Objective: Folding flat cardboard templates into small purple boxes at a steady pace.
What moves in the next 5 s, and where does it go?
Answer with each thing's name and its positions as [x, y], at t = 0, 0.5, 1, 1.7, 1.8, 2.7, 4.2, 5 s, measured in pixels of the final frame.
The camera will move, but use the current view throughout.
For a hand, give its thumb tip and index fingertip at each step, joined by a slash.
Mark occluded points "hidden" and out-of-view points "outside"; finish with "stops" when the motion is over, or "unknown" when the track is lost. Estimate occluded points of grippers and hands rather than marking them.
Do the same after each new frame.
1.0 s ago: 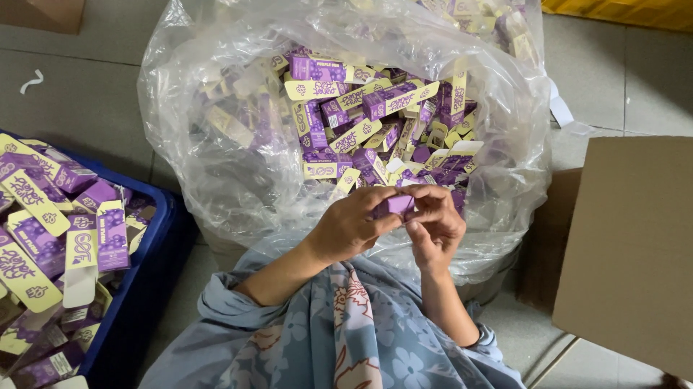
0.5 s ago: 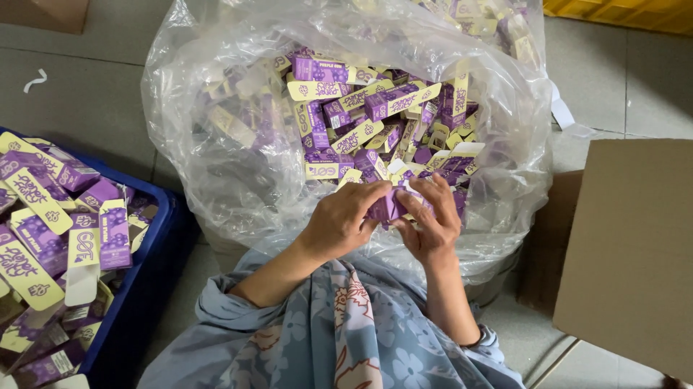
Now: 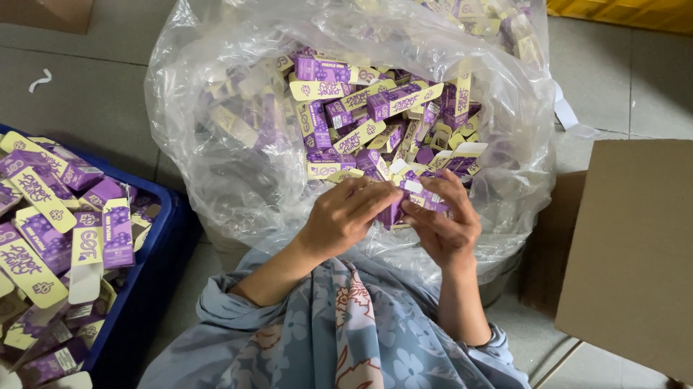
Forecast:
small purple and yellow cardboard box: [391, 209] [391, 210] [392, 206] [386, 206] [387, 207] [394, 204] [376, 211] [383, 220]
left hand: [379, 201]/[398, 192] [385, 199]/[406, 198] [378, 196]/[399, 190] [376, 197]/[393, 189] [379, 199]/[396, 191] [382, 205]/[395, 189] [356, 168]/[378, 183] [370, 178]/[392, 202]
right hand: [402, 217]/[405, 206] [400, 214]/[405, 208] [401, 208]/[405, 207] [378, 218]/[395, 200] [379, 221]/[393, 204] [406, 211]/[409, 205] [390, 199]/[378, 190] [381, 210]/[371, 190]

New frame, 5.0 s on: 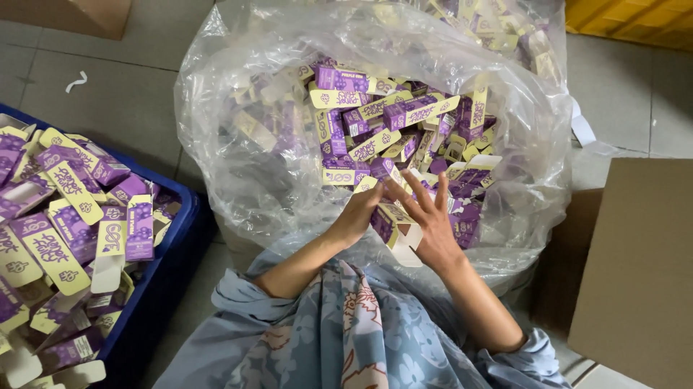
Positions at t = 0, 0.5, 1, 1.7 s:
small purple and yellow cardboard box: [394, 225] [391, 224] [423, 196] [417, 199]
left hand: [384, 183]/[404, 208] [372, 184]/[397, 199] [398, 198]/[403, 186] [395, 197]/[400, 180]
right hand: [392, 215]/[384, 195] [370, 228]/[383, 193] [423, 204]/[392, 171] [429, 195]/[395, 181]

